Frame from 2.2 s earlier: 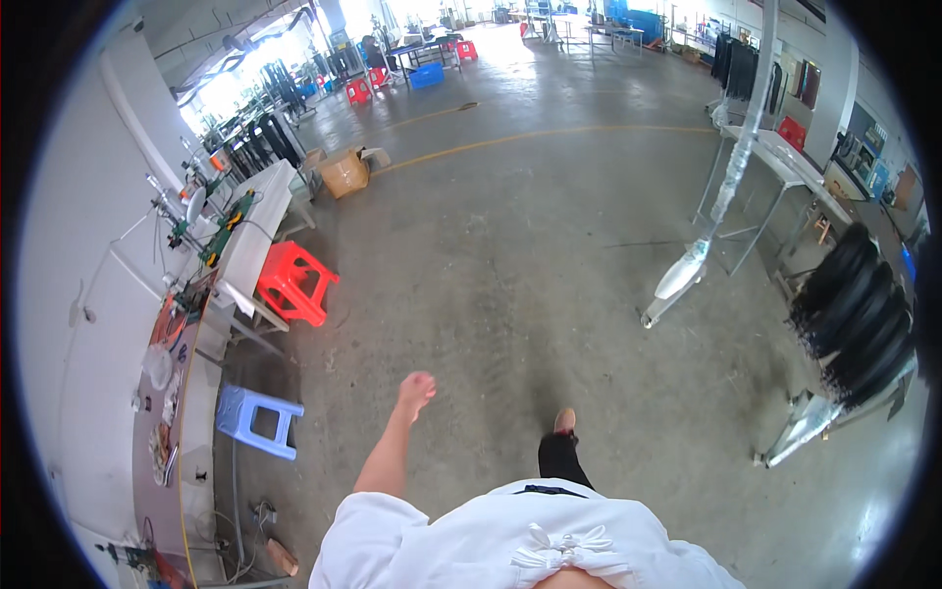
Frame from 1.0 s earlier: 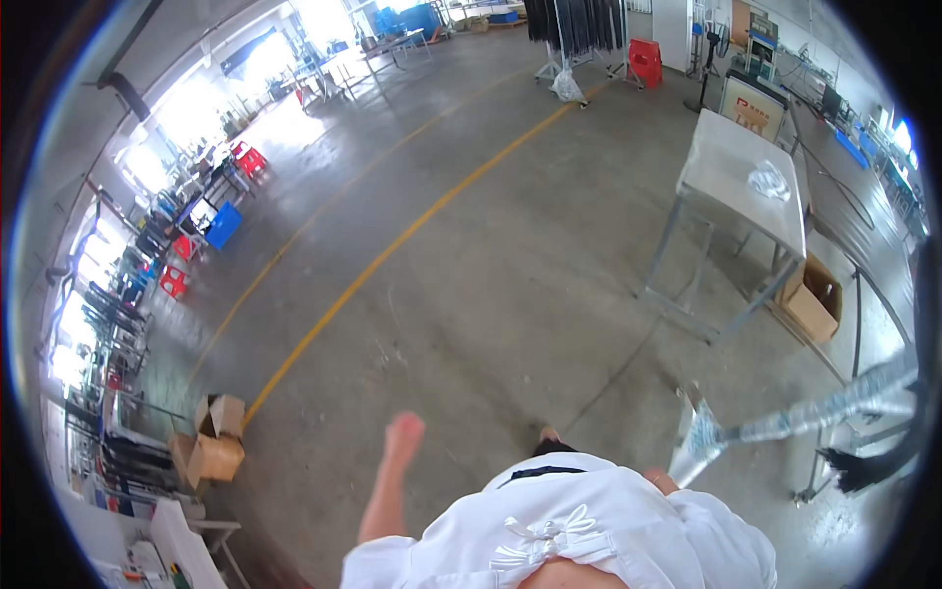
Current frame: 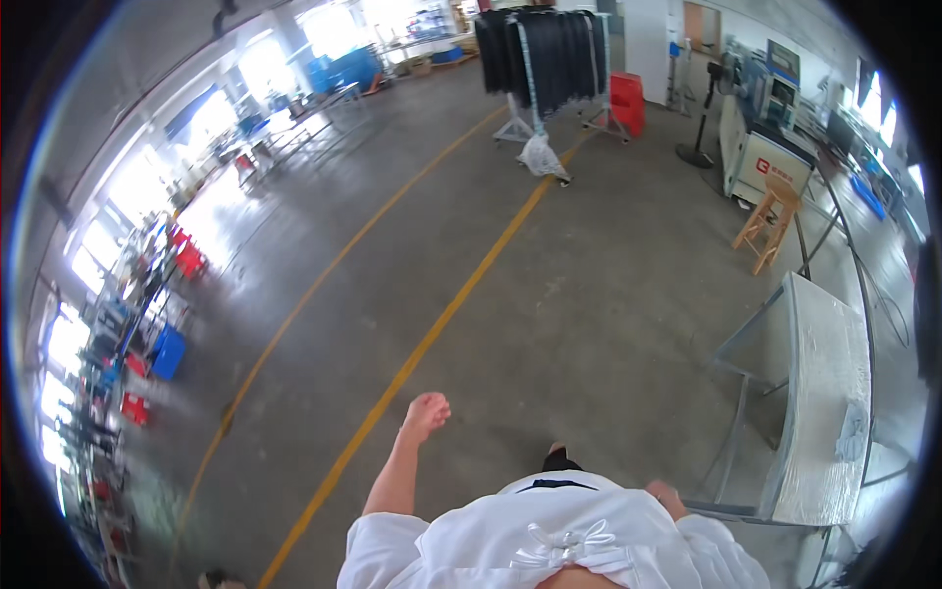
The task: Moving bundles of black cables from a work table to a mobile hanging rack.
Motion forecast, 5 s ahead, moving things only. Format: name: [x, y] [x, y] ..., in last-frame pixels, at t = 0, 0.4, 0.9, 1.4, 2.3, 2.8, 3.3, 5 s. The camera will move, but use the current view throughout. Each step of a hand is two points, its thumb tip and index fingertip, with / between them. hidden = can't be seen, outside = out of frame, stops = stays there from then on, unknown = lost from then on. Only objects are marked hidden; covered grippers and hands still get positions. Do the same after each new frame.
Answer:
wheeled metal hanging rack with wrapped bar: [556, 81] [556, 81] [556, 81] [556, 81] [546, 61] [543, 62] [537, 72] [425, 131]
left hand: [440, 400]/[441, 398] [427, 321]/[428, 322] [510, 111]/[505, 111] [508, 49]/[503, 41] [502, 30]/[500, 30] [501, 32]/[499, 31] [482, 35]/[479, 36] [344, 103]/[338, 103]
right hand: [643, 498]/[645, 501] [623, 303]/[622, 306] [666, 272]/[665, 275] [605, 96]/[605, 99] unknown

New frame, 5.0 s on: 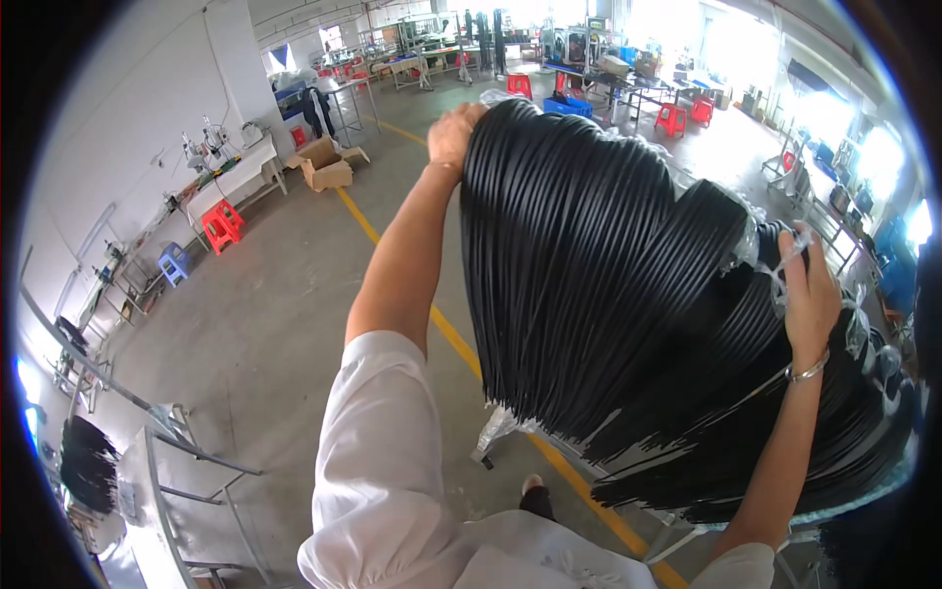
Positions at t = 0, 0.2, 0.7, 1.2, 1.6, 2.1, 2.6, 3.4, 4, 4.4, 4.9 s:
wheeled metal hanging rack with wrapped bar: [662, 331] [616, 266] [528, 181] [465, 145] [447, 128] [417, 117] [383, 111] [352, 125] [347, 118] [331, 126] [308, 134]
left hand: [490, 120]/[492, 112] [432, 111]/[436, 102] [348, 112]/[349, 104] [325, 110]/[324, 103] [291, 123]/[291, 114] [277, 121]/[276, 113] [263, 123]/[261, 117] [235, 140]/[231, 134] [232, 143]/[227, 140] [223, 147]/[218, 145] [205, 164]/[199, 162]
right hand: [793, 239]/[806, 230] [712, 164]/[729, 159] [555, 91]/[576, 87] [482, 71]/[497, 71] [441, 64]/[451, 63] [409, 65]/[414, 66] [380, 69]/[380, 67] [336, 75]/[340, 75] [357, 62]/[366, 69] [340, 73]/[347, 77] [320, 82]/[327, 86]

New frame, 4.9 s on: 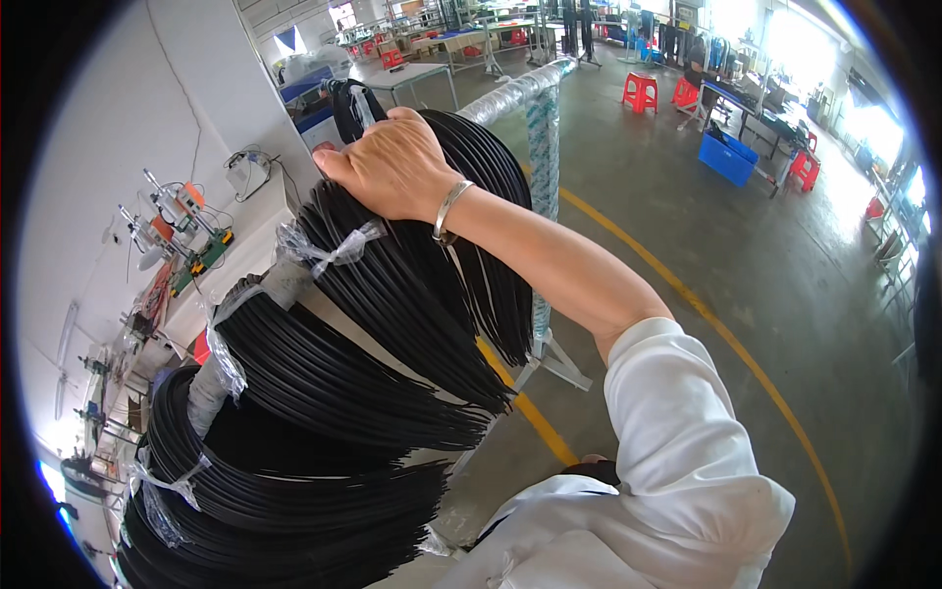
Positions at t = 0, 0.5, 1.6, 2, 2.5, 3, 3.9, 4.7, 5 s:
wheeled metal hanging rack with wrapped bar: [346, 383] [297, 409] [190, 472] [171, 476] [149, 490] [141, 489] [163, 499] [187, 521] [182, 531]
right hand: [333, 162]/[373, 178] [191, 239]/[236, 251] [132, 305]/[113, 317] [115, 346]/[101, 351] [86, 412]/[88, 401] [81, 438]/[90, 437] [94, 457]/[96, 453] [142, 465]/[129, 463] [133, 477]/[119, 476]

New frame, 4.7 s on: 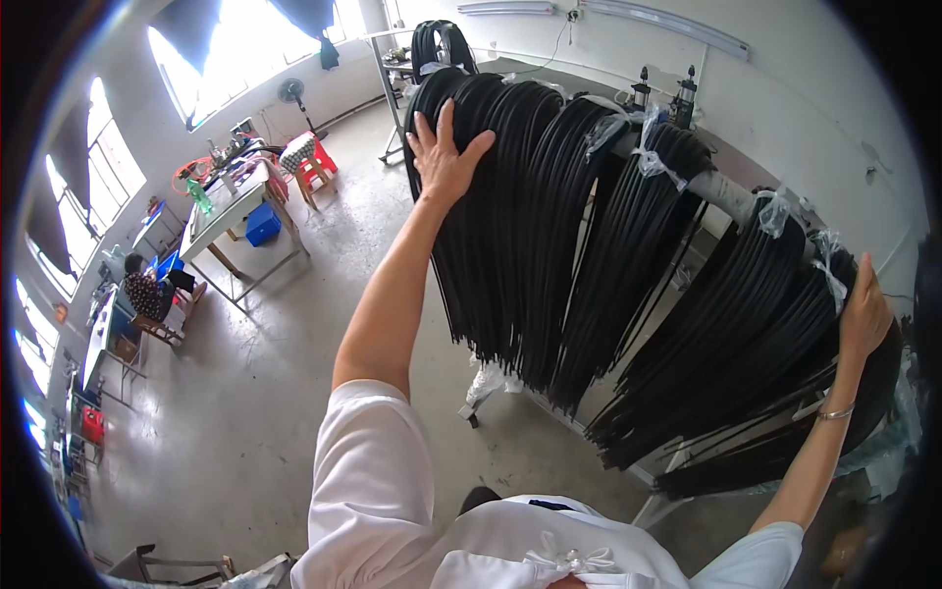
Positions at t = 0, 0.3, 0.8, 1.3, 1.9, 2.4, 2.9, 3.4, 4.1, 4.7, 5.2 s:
wheeled metal hanging rack with wrapped bar: [633, 287] [630, 288] [573, 276] [501, 278] [510, 291] [529, 314] [567, 316] stops
untied black cable bundle: [817, 434] [817, 434] [817, 434] [817, 434] [817, 434] [817, 434] [685, 431] [699, 413] [692, 396] [673, 373] [635, 316]
black cable bundle with plastic tie: [773, 353] [773, 353] [773, 353] [773, 353] [773, 353] [773, 353] [773, 353] [543, 358] [566, 340] [573, 333] [539, 286]
black cable bundle with plastic tie: [729, 309] [729, 309] [729, 309] [729, 309] [729, 309] [729, 309] [729, 309] [729, 309] [496, 286] [450, 262] [450, 262]
left hand: [494, 136]/[447, 101] [453, 127]/[415, 90] [346, 95]/[356, 55] [274, 143]/[286, 104] [279, 172]/[287, 135] [264, 179]/[280, 138] [323, 137]/[337, 112] [670, 303]/[695, 262] [513, 220]/[526, 209] [611, 324]/[599, 268] [559, 251]/[589, 232]
right hand: [869, 279]/[873, 248] [895, 284]/[892, 239] [870, 202]/[852, 138] [586, 103]/[648, 162] [562, 236]/[603, 286] [504, 310]/[577, 321] [752, 464]/[742, 417] [786, 396]/[751, 357] [761, 368]/[695, 307] [739, 332]/[686, 282] [665, 281]/[625, 243]

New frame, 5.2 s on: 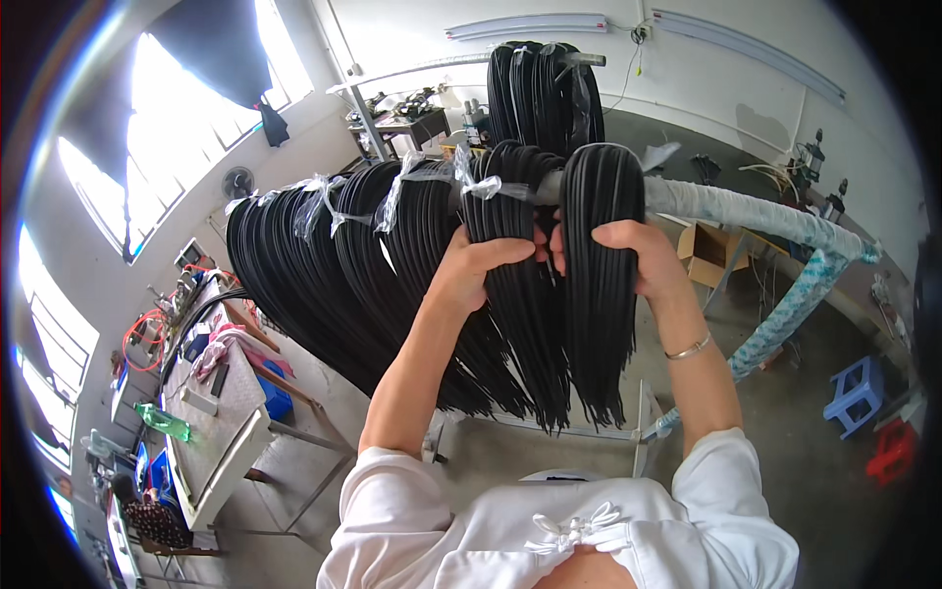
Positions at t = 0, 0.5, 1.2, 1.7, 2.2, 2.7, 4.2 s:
wheeled metal hanging rack with wrapped bar: [537, 294] [537, 294] [537, 294] [537, 294] [564, 288] [565, 293] [468, 76]
untied black cable bundle: [601, 265] [628, 255] [634, 257] [525, 379] stops
black cable bundle with plastic tie: [427, 258] [431, 263] [450, 272] [448, 301] hidden hidden hidden
left hand: [525, 245]/[538, 221] [454, 274]/[386, 242] [467, 284]/[447, 254] [428, 322]/[374, 303] [815, 168]/[785, 149] [729, 155]/[723, 137] [723, 487]/[720, 480]
right hand: [611, 230]/[567, 217] [632, 196]/[582, 200] [630, 209]/[583, 202] [729, 387]/[732, 351] [801, 543]/[803, 527] [844, 459]/[842, 450] [658, 121]/[648, 130]

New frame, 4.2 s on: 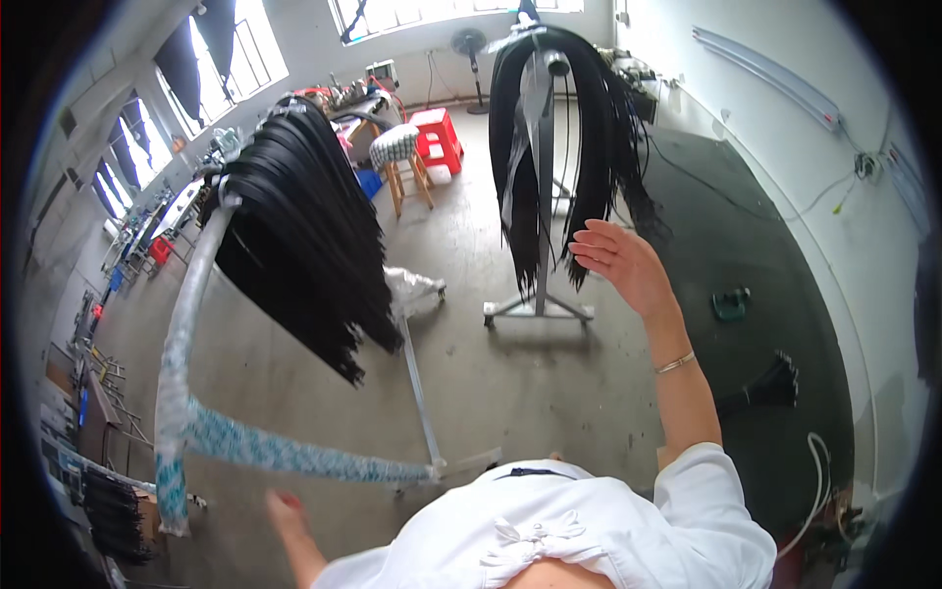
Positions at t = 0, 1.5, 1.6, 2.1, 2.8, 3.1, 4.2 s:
thick bunch of black cables with plastic ties: [562, 147] [543, 93] [540, 89] [614, 145] [647, 338] [648, 409] [166, 533]
left hand: [276, 488]/[286, 488] [496, 68]/[526, 60] [494, 62]/[525, 55] [483, 73]/[541, 38] [508, 321]/[553, 222] [474, 517]/[521, 375] [111, 499]/[109, 439]
right hand: [622, 227]/[591, 226] [504, 53]/[516, 49] [504, 50]/[516, 46] [562, 104]/[576, 98] [643, 332]/[645, 319] [632, 406]/[631, 389] [121, 529]/[112, 508]

